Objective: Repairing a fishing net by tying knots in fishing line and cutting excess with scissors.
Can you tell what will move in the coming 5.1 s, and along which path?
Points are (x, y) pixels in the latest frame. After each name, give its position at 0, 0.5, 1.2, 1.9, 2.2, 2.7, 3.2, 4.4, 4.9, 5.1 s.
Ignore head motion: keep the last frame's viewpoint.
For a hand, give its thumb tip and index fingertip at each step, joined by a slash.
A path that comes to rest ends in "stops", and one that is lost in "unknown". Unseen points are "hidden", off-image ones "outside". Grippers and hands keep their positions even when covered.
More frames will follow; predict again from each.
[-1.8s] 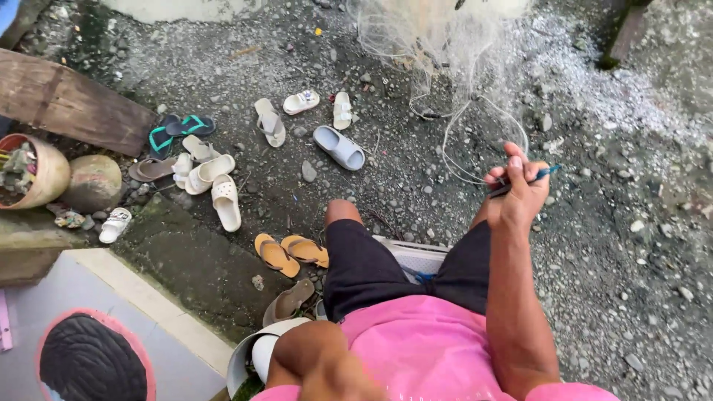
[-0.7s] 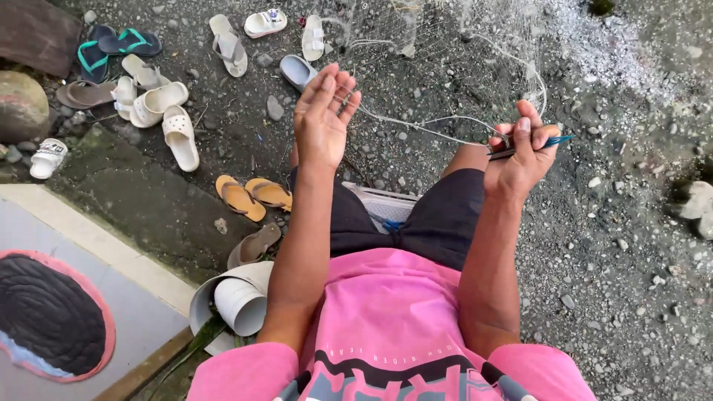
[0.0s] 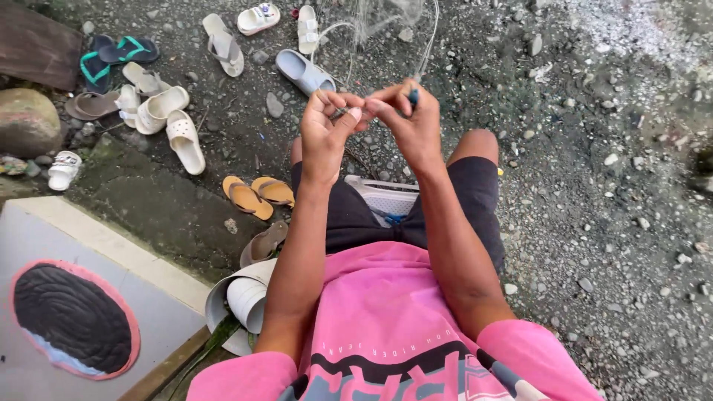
translucent fishing net with white line: (381, 39) (362, 76) (377, 95) (360, 100) (350, 106) (346, 96) (355, 89) (362, 74) (382, 65) (376, 72)
blue-handled scissors: (392, 218) (392, 218) (392, 218) (392, 218) (394, 204) (397, 178) (390, 168) (397, 137) (409, 137) (403, 145)
teal netting needle: (412, 99) (424, 113) (435, 127) (417, 146) (411, 154) (401, 165) (410, 148) (411, 93) (430, 95) (420, 104)
left hand: (356, 108)/(342, 107) (359, 118)/(330, 120) (378, 118)/(366, 112) (362, 119)/(340, 117) (340, 123)/(317, 122) (339, 117)/(319, 114) (353, 118)/(332, 113) (360, 116)/(344, 97) (376, 96)/(371, 88) (371, 107)/(357, 103)
right hand: (370, 103)/(403, 112) (389, 114)/(412, 126) (404, 118)/(422, 133) (390, 149)/(408, 154) (385, 223)/(388, 191) (386, 169)/(383, 160) (378, 143)/(369, 140) (367, 96)/(366, 95) (390, 90)/(392, 97) (385, 100)/(386, 109)

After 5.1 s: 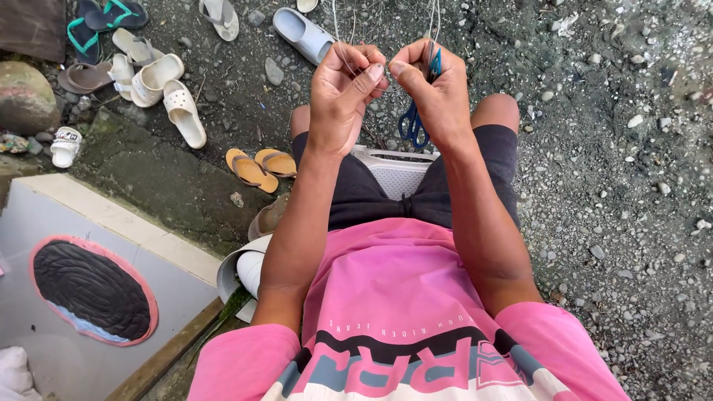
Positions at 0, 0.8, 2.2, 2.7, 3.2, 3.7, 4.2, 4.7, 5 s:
translucent fishing net with white line: (385, 28) (373, 35) (368, 47) (365, 49) (365, 57) (362, 57) (368, 60) (372, 76) (386, 82)
blue-handled scissors: (416, 114) hidden (401, 121) (405, 120) (393, 129) (403, 128) (390, 89) (413, 139) (416, 153)
teal netting needle: (435, 65) (416, 58) (431, 75) (424, 73) (421, 87) (412, 88) (409, 91) (428, 92) (425, 112)
left hand: (379, 71)/(364, 66) (371, 77)/(362, 77) (363, 84)/(349, 84) (364, 83)/(350, 82) (358, 82)/(344, 80) (362, 82)/(347, 81) (354, 75)/(344, 77) (364, 92)/(348, 74) (370, 96)/(346, 82)
right hand: (395, 62)/(396, 72) (373, 63)/(375, 61) (380, 92)/(387, 93) (383, 72)/(380, 82) (376, 99)/(384, 101) (374, 89)/(379, 101) (363, 92)/(365, 87) (386, 85)/(389, 92) (405, 110)/(409, 114)

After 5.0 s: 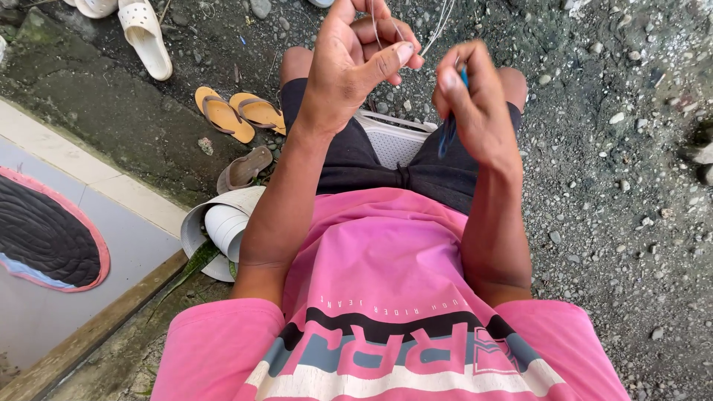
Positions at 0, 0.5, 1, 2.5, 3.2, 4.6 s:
translucent fishing net with white line: (429, 33) (435, 38) (430, 36) outside outside outside
blue-handled scissors: (448, 125) (412, 148) (435, 90) (453, 66) (494, 103) (453, 52)
teal netting needle: (462, 78) (441, 155) (462, 104) (513, 21) (564, 76) (505, 12)
left hand: (408, 48)/(380, 25) (411, 60)/(383, 30) (416, 70)/(389, 41) (341, 7)/(333, 6) outside/(374, 18) outside
right hand: (441, 72)/(440, 77) (409, 153)/(398, 147) (426, 88)/(418, 83) outside/(485, 5) (554, 50)/(531, 64) (433, 3)/(446, 4)

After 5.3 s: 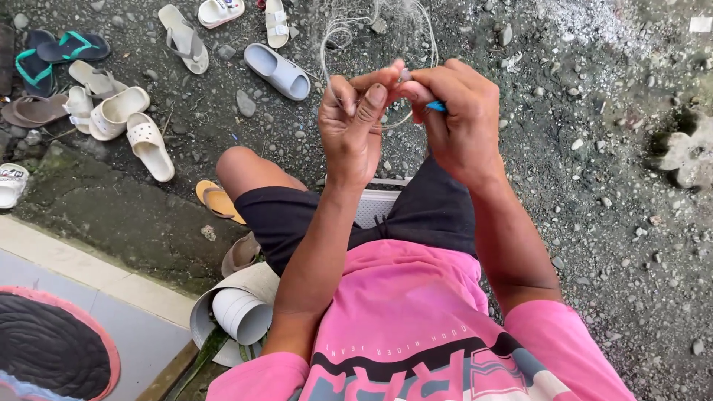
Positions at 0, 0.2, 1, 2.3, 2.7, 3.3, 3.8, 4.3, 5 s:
translucent fishing net with white line: (381, 33) (358, 31) (342, 40) (337, 44) (339, 45) (329, 44) (331, 46) (338, 50) (331, 53)
blue-handled scissors: (405, 80) (419, 123) (397, 117) (359, 74) (374, 127) (372, 129) (372, 131) (349, 71) (373, 127)
teal netting needle: (436, 107) (443, 97) (404, 85) (397, 86) (397, 71) (385, 73) (388, 72) (373, 88) (388, 88)
left hand: (377, 93)/(354, 111) (349, 83)/(331, 107) (348, 85)/(334, 109) (344, 80)/(324, 103) (318, 78)/(309, 103) (327, 81)/(320, 106) (330, 85)/(323, 109) (337, 83)/(328, 110) (330, 87)/(326, 102)
right hand: (403, 86)/(400, 88) (385, 95)/(399, 95) (362, 78)/(370, 85) (366, 70)/(376, 75) (343, 81)/(360, 89) (340, 71)/(354, 90) (342, 74)/(355, 95) (355, 71)/(359, 83) (346, 86)/(350, 85)

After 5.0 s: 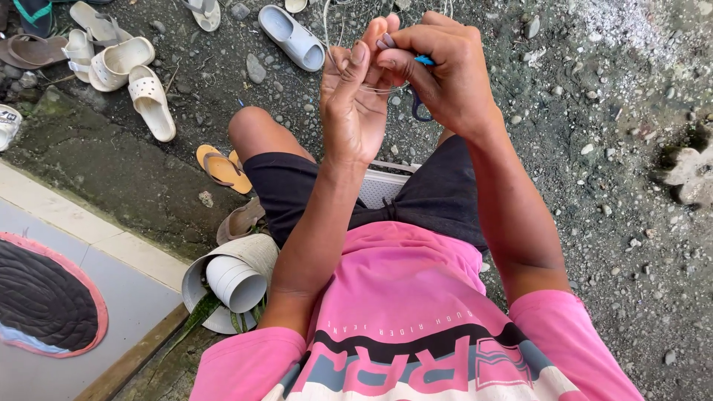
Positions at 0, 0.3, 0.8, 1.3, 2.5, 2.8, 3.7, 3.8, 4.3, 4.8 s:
translucent fishing net with white line: (368, 13) (362, 17) (381, 38) (346, 35) outside outside outside outside outside outside
blue-handled scissors: (414, 95) (409, 82) (435, 135) (372, 191) (373, 211) (372, 198) (371, 168) (373, 159) (424, 81) (491, 128)
teal netting needle: (423, 60) (420, 65) (470, 103) (366, 168) (402, 105) hidden hidden hidden (445, 50) (509, 124)
left hand: (361, 51)/(354, 68) (367, 55)/(354, 72) (319, 52)/(332, 67) (281, 55)/(276, 56) (313, 59)/(306, 52) (293, 48)/(288, 50) (267, 44)/(282, 53) (261, 45)/(275, 53) (289, 39)/(305, 43) (456, 45)/(468, 36)
right hand: (378, 53)/(382, 52) (384, 48)/(390, 49) (437, 82)/(420, 97) (358, 171)/(356, 172) (381, 108)/(369, 116) (366, 215)/(372, 198) (373, 183)/(380, 171) (371, 170)/(379, 164) (424, 40)/(417, 37) (490, 101)/(484, 95)

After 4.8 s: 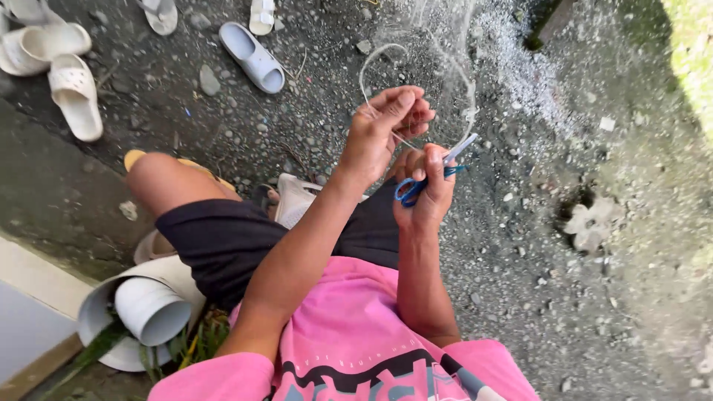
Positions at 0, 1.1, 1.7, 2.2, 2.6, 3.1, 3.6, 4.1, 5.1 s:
translucent fishing net with white line: (429, 61) (343, 75) (336, 85) (337, 75) (330, 74) (355, 81) (366, 89) (361, 94) (359, 98)
blue-handled scissors: (432, 174) (374, 259) (380, 248) (393, 237) (388, 242) (399, 146) (409, 138) (415, 138) (403, 145)
teal netting needle: (448, 172) (382, 266) (387, 257) (401, 242) (405, 244) (425, 190) (430, 184) (441, 179) (435, 182)
left hand: (407, 97)/(417, 91) (323, 108)/(325, 104) (323, 127)/(337, 114) (320, 121)/(330, 120) (311, 123)/(315, 125) (338, 135)/(344, 135) (353, 140)/(359, 139) (362, 140)/(367, 142) (354, 134)/(361, 129)
right hand: (433, 150)/(428, 143) (366, 260)/(362, 252) (369, 259)/(365, 248) (395, 245)/(377, 229) (390, 258)/(378, 234) (412, 168)/(421, 141) (435, 155)/(428, 132) (442, 154)/(432, 128) (415, 166)/(423, 135)

